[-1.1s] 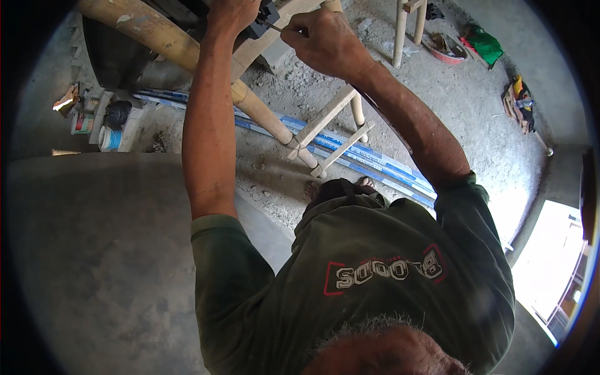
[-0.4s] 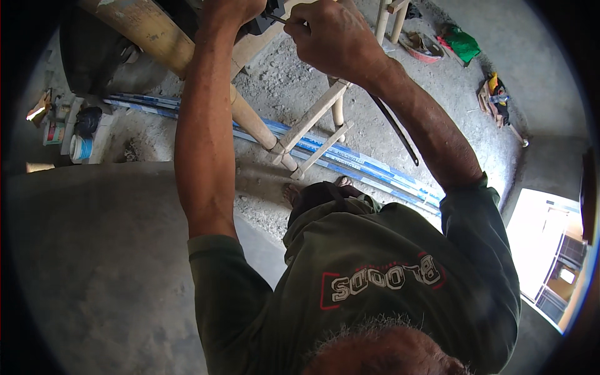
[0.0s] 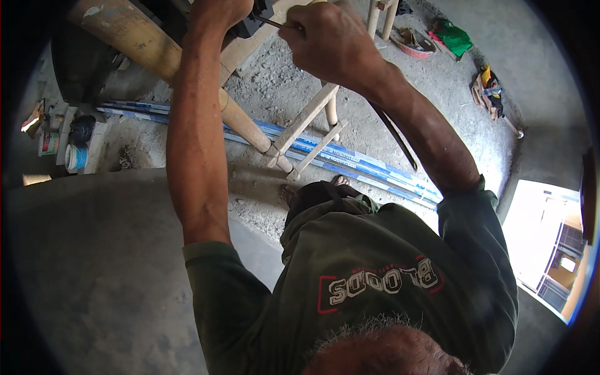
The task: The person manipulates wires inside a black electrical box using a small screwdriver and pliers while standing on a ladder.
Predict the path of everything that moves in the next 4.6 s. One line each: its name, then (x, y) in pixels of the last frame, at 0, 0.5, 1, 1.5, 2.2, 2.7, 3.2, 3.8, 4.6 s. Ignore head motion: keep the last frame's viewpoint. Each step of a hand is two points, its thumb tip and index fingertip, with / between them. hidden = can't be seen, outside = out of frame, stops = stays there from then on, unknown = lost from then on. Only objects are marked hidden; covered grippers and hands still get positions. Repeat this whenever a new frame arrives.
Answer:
black plastic electrical box: (251, 19) (244, 20) (243, 21) (249, 23) (247, 21) (252, 19) (242, 23) (241, 23) (260, 58)
long thin hacksaw blade: (373, 105) (366, 99) (363, 96) (385, 111) (373, 99) (394, 118) (377, 107) (407, 107) hidden
left hand: outside outside outside outside outside outside (236, 3)/(229, 5) outside/(228, 3) (246, 22)/(277, 25)
right hand: (288, 30)/(301, 37) (276, 27)/(292, 34) (275, 31)/(286, 34) (285, 31)/(292, 32) (274, 27)/(280, 28) (285, 29)/(288, 32) (280, 33)/(279, 32) (392, 76)/(392, 78) (388, 109)/(377, 102)

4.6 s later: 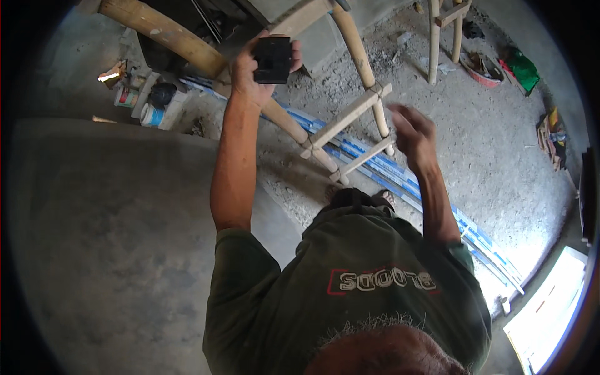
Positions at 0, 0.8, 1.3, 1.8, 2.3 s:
black plastic electrical box: (272, 60) (237, 191) (210, 190) (201, 131) (178, 100)
long thin hacksaw blade: hidden (247, 189) (215, 190) (256, 92) (241, 93)
left hand: (259, 35)/(286, 35) (225, 184)/(232, 178) (206, 198)/(211, 190) (191, 135)/(202, 129) (171, 103)/(180, 100)
right hand: (394, 111)/(389, 106) (235, 197)/(241, 196) (215, 197)/(220, 193) (254, 92)/(257, 95) (239, 92)/(243, 93)

